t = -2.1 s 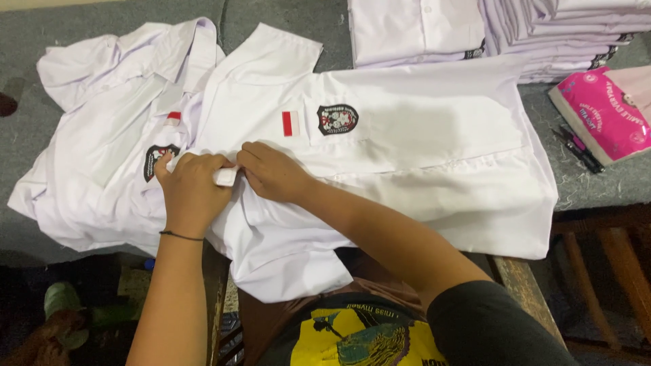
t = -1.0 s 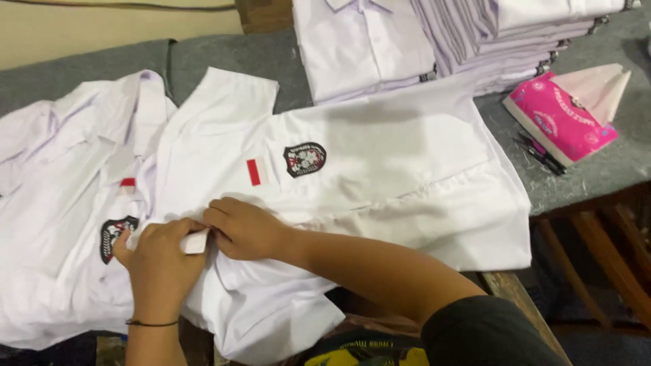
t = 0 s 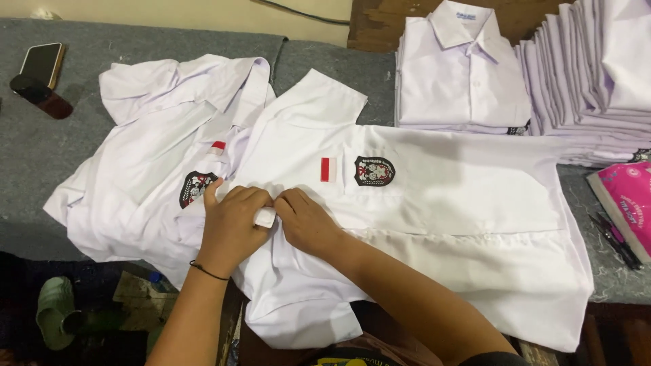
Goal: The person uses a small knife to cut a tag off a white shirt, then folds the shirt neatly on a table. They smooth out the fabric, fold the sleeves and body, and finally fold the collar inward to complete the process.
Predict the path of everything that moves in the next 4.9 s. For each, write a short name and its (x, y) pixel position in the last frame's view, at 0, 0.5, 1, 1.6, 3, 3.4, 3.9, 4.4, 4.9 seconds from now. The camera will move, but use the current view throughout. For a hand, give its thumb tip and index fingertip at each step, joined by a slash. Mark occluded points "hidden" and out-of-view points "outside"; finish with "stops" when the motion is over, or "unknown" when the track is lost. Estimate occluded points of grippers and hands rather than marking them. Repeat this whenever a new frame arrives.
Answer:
left hand: (261, 216)/(270, 209) (251, 218)/(265, 205) (257, 213)/(268, 204) (258, 207)/(268, 205) (227, 239)/(245, 233) (299, 243)/(306, 233) (315, 232)/(309, 233) (314, 233)/(310, 232) (314, 233)/(310, 225)
right hand: (286, 206)/(280, 211) (278, 208)/(277, 201) (276, 211)/(273, 205) (276, 209)/(275, 206) (326, 234)/(327, 226) (318, 229)/(320, 222) (321, 219)/(323, 222) (320, 226)/(322, 227) (320, 231)/(320, 226)

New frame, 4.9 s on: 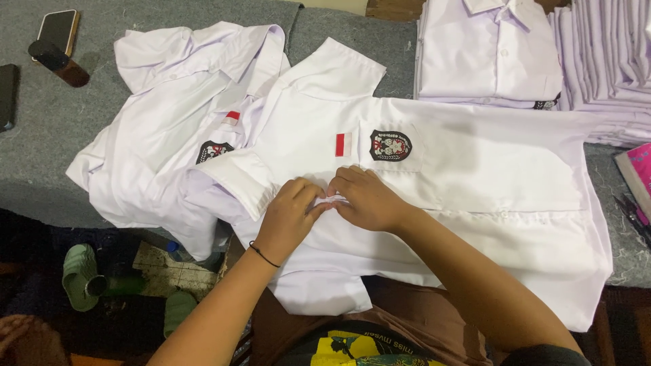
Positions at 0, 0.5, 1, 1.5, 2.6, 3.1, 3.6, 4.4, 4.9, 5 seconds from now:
left hand: (329, 205)/(324, 196) (329, 200)/(325, 199) (323, 198)/(324, 202) (325, 198)/(327, 204) (327, 203)/(326, 201) (321, 196)/(320, 182) (360, 207)/(367, 195) (374, 202)/(382, 197) (373, 206)/(379, 198) (372, 205)/(377, 200)
right hand: (334, 203)/(334, 199) (331, 205)/(334, 200) (330, 201)/(334, 196) (337, 198)/(341, 200) (334, 200)/(337, 197) (376, 209)/(366, 206) (402, 204)/(400, 202) (400, 209)/(394, 198) stops

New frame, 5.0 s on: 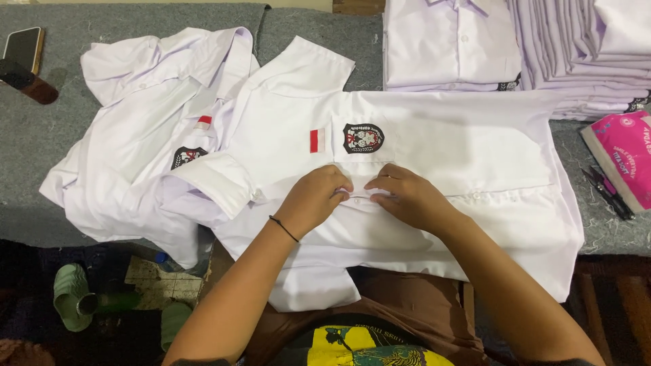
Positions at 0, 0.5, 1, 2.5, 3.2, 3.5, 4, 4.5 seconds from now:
left hand: (344, 195)/(349, 190) (358, 204)/(354, 197) (358, 196)/(355, 196) (355, 192)/(354, 186) (352, 190)/(350, 194) (353, 190)/(350, 196) stops
right hand: (374, 198)/(370, 189) (364, 190)/(361, 186) (363, 192)/(364, 189) (362, 199)/(359, 190) (359, 197)/(359, 189) (362, 194)/(367, 191) stops

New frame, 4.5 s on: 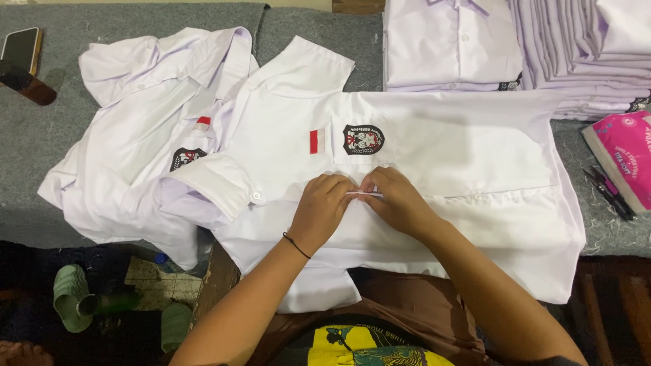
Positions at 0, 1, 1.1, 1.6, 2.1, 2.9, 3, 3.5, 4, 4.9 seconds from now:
white short-sleeved uniform shirt: (362, 174) (364, 174) (364, 175) (366, 175) (368, 177) (390, 183) (397, 181) (392, 165) stops
left hand: (358, 192)/(355, 191) (356, 193)/(357, 197) (357, 194)/(357, 197) (357, 195)/(357, 195) (359, 202)/(356, 199) (365, 203)/(373, 185) (388, 203)/(393, 194) (418, 199)/(420, 189) (417, 196)/(417, 194) (425, 188)/(420, 190)
right hand: (364, 198)/(363, 189) (366, 194)/(365, 194) (366, 193)/(365, 192) (368, 192)/(367, 194) (375, 198)/(372, 198) (437, 207)/(438, 205) (439, 202)/(440, 203) (433, 203)/(431, 203) (426, 211)/(427, 202) (429, 199)/(431, 197)

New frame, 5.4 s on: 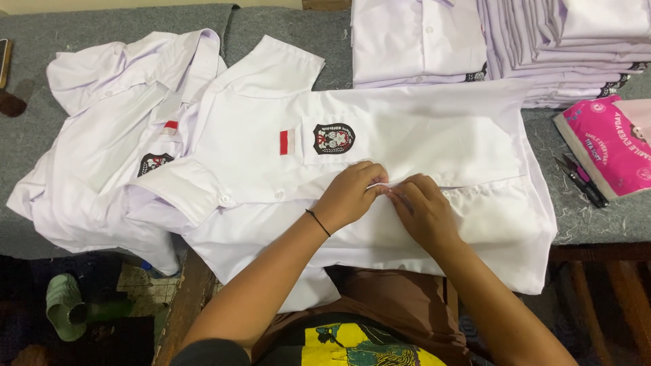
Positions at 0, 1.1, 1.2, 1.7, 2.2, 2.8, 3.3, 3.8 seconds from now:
white short-sleeved uniform shirt: (350, 161) (356, 163) (357, 163) (360, 165) stops
left hand: (385, 187)/(384, 184) (383, 191)/(382, 187) (382, 190)/(382, 188) (384, 189)/(382, 194) (379, 193)/(379, 195) (377, 195)/(379, 198) (377, 195)/(379, 194) (375, 199)/(381, 202)
right hand: (391, 193)/(396, 191) (396, 191)/(400, 198) (396, 191)/(400, 199) (396, 194)/(399, 201) (396, 195)/(398, 196) (394, 195)/(394, 191) (400, 199)/(398, 195) (453, 204)/(452, 198)

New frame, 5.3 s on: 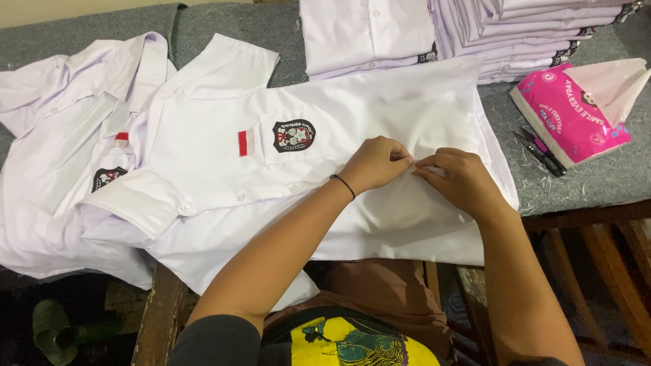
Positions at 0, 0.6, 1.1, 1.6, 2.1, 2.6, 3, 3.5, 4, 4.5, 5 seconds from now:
left hand: (408, 163)/(409, 164) (411, 169)/(416, 168) (409, 169)/(402, 167) (406, 170)/(412, 166) (364, 194)/(383, 182) (174, 188)/(166, 174) (166, 202)/(154, 183) (167, 202)/(156, 185) (169, 206)/(159, 186) (162, 204)/(132, 184) (161, 203)/(133, 183)
right hand: (419, 172)/(417, 165) (418, 171)/(420, 160) (417, 173)/(422, 172) (418, 172)/(418, 173) (452, 163)/(457, 167) (478, 149)/(490, 155) (515, 119)/(522, 127) (475, 169)/(498, 154) (489, 159)/(491, 157) (496, 151)/(500, 157) (505, 142)/(507, 148)

